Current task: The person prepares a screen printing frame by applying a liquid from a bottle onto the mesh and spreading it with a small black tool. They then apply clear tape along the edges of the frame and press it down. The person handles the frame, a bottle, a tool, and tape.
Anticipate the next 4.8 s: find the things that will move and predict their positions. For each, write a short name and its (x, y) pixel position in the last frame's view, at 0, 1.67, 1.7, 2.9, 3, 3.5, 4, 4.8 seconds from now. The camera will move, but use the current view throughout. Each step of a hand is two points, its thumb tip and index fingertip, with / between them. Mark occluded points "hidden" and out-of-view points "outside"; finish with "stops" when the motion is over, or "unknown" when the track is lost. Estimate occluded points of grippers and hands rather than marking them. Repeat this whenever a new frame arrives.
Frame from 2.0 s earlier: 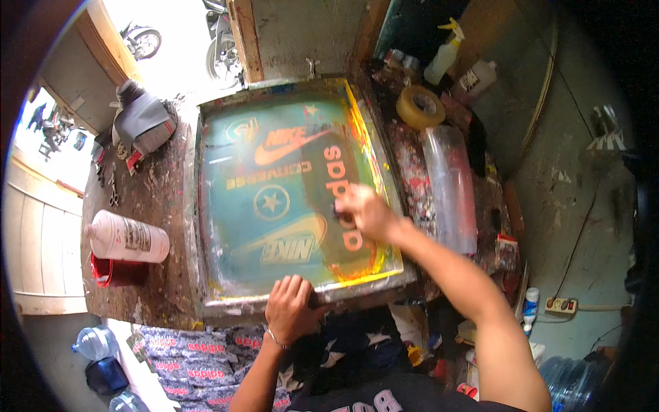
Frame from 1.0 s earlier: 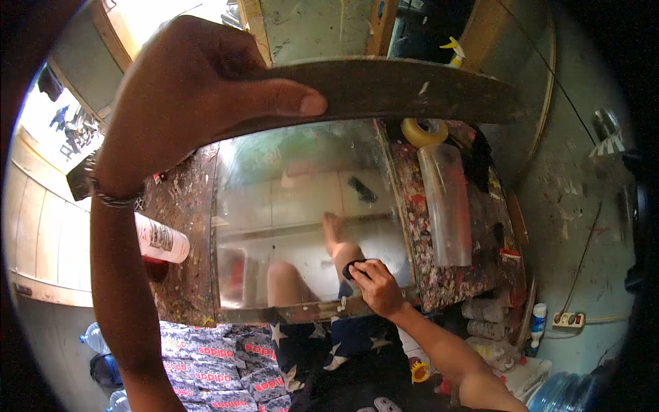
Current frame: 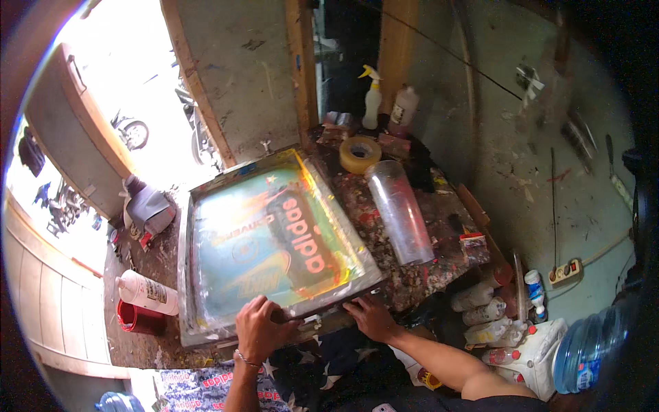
small red-stained rag: (455, 224) (445, 210) (446, 217) (514, 294) (512, 296) (500, 296) (468, 253) (468, 285)
small wooden squeegee: (474, 248) (474, 248) (474, 248) (462, 246) (462, 245) (460, 261) (456, 267) (456, 268)
left hand: (297, 321)/(279, 315) (282, 337)/(271, 330) (282, 337)/(272, 330) (476, 266)/(449, 247) (474, 266)/(452, 245) (447, 280)/(453, 244) (449, 289)/(453, 245) (450, 289)/(454, 249)
right hand: (353, 311)/(345, 303) (437, 214)/(439, 208) (443, 219)/(446, 212) (525, 293)/(524, 288) (523, 297)/(523, 291) (509, 294)/(509, 292) (471, 254)/(470, 250) (472, 282)/(468, 279)

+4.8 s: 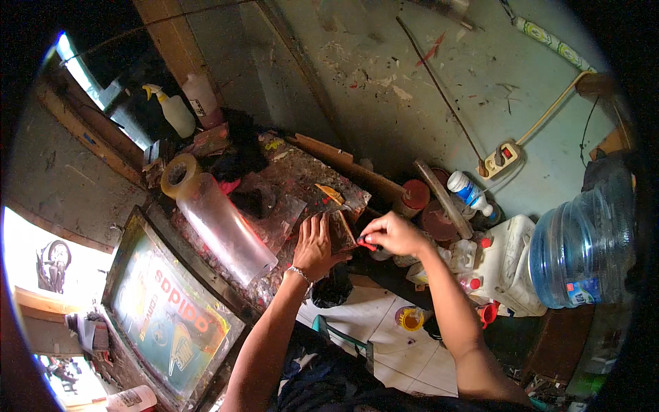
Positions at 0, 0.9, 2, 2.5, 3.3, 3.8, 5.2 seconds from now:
small red-stained rag: (367, 243) (357, 221) (349, 214) (402, 214) (346, 219) (348, 221) (377, 198)
small wooden squeegee: (341, 232) (342, 231) (342, 233) (329, 224) (337, 236) (337, 237) (337, 225)
left hand: (347, 257)/(325, 213) (349, 255)/(326, 211) (346, 257)/(327, 212) (326, 238)/(318, 222) (322, 227)/(321, 218) (322, 230)/(325, 218) (319, 218)/(319, 208)
right hand: (367, 240)/(361, 239) (361, 226)/(353, 216) (350, 218)/(347, 212) (400, 217)/(401, 207) (351, 226)/(346, 219) (353, 226)/(349, 219) (381, 201)/(379, 195)

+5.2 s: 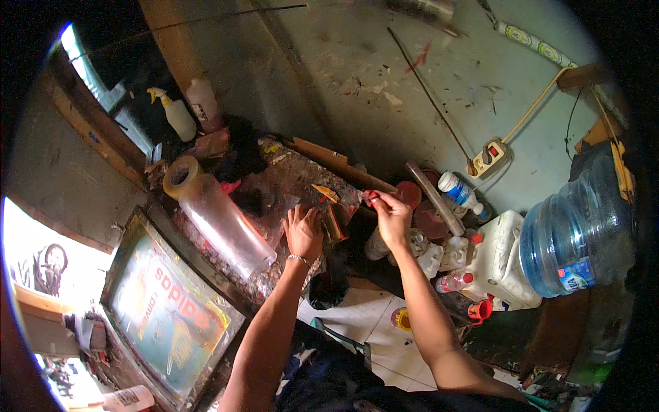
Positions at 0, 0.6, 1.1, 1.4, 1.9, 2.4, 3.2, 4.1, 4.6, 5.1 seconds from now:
black rag: (249, 201) (249, 201) (249, 201) (249, 201) (249, 201) (249, 190) (342, 207) (352, 254) (401, 274) (345, 223)
small red-stained rag: (371, 197) (245, 347) (211, 410) hidden hidden hidden hidden hidden hidden hidden
small wooden squeegee: (333, 224) (316, 231) (316, 231) (316, 231) (316, 231) (316, 231) (331, 229) (331, 229) (322, 251) (329, 247)
left hand: (315, 217)/(315, 207) (272, 403)/(268, 399) outside outside (240, 371)/(236, 364) (316, 300)/(315, 289) (328, 254)/(319, 213) (327, 257)/(319, 208) (307, 242)/(307, 237) (312, 243)/(313, 226)
right hand: (374, 200)/(372, 194) (241, 337)/(230, 334) (217, 399)/(219, 402) outside (312, 173)/(310, 166) (253, 197)/(253, 191) (347, 218)/(346, 211) (360, 262)/(352, 253) (402, 270)/(401, 259) (349, 223)/(345, 211)

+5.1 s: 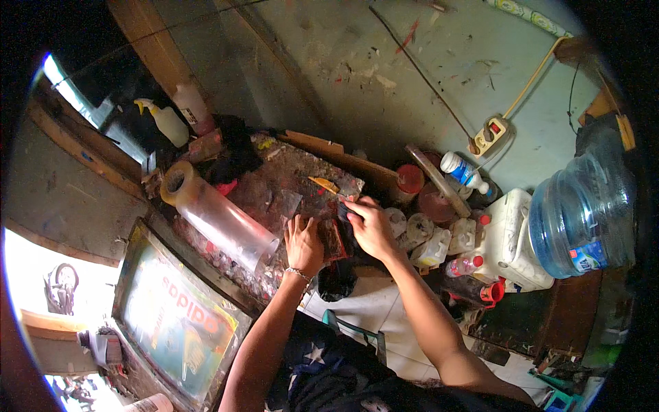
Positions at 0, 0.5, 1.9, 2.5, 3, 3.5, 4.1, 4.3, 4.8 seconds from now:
black rag: (345, 214) (347, 241) (348, 241) (345, 250) (352, 260) (388, 279) (401, 275) (394, 266) (398, 281)
small wooden squeegee: (333, 240) (331, 242) (331, 240) (330, 237) (330, 239) (332, 238) (334, 208) (330, 207) (200, 138)
left hand: (315, 236)/(315, 219) (314, 236)/(314, 223) (316, 234)/(318, 225) (315, 239)/(313, 226) (314, 234)/(312, 224) (334, 265)/(317, 221) (350, 223)/(315, 200) (348, 222)/(313, 199) (219, 142)/(184, 144)
right hand: (351, 214)/(346, 201) (354, 254)/(344, 239) (348, 251)/(348, 232) (350, 252)/(345, 241) (358, 264)/(355, 254) (385, 275)/(385, 264) (402, 273)/(402, 261) (398, 266)/(400, 253) (401, 279)/(403, 268)

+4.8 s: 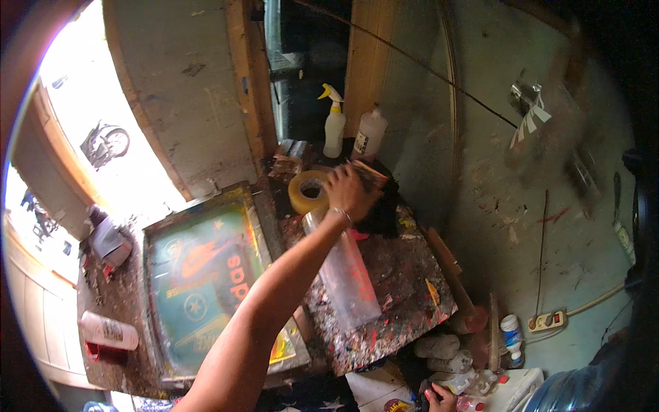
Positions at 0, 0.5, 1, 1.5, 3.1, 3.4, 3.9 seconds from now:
black rag: (426, 391) (449, 382) (445, 303) (394, 251) hidden hidden hidden
small wooden squeegee: (369, 176) (365, 177) (355, 176) stops
left hand: (379, 193)/(347, 166) (367, 177)/(348, 163) (313, 194)/(303, 176) (197, 366)/(186, 352) (223, 178)/(219, 193) (225, 174)/(219, 181) (223, 181)/(222, 188)
right hand: (428, 391)/(432, 383) (448, 385)/(453, 379) (445, 295)/(449, 286) (390, 265)/(392, 243) (241, 208)/(259, 183) (246, 206)/(262, 182) (248, 207)/(262, 186)

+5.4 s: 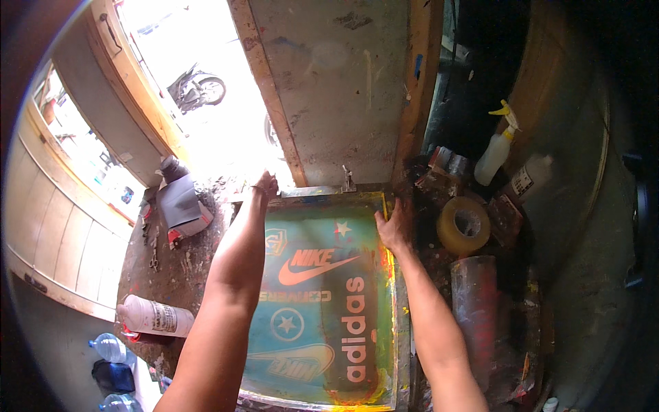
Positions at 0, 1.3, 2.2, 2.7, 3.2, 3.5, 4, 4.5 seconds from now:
screen printing frame: (309, 297) (309, 297) (312, 303) (296, 335) (369, 344) (509, 231) (484, 230) (504, 225)
white labelled plastic bottle: (155, 317) (155, 317) (155, 317) (155, 317) (155, 317) (155, 317) (164, 290) (151, 242)
left hand: (267, 169)/(263, 176) (273, 171)/(263, 172) (228, 359)/(219, 348) outside/(193, 396) (87, 347)/(44, 296) (102, 337)/(77, 313) (161, 271)/(132, 253) (149, 221)/(129, 222)
right hand: (376, 213)/(397, 198) (379, 212)/(398, 197) (391, 299)/(421, 279) (435, 368)/(435, 331) outside/(517, 387) unknown

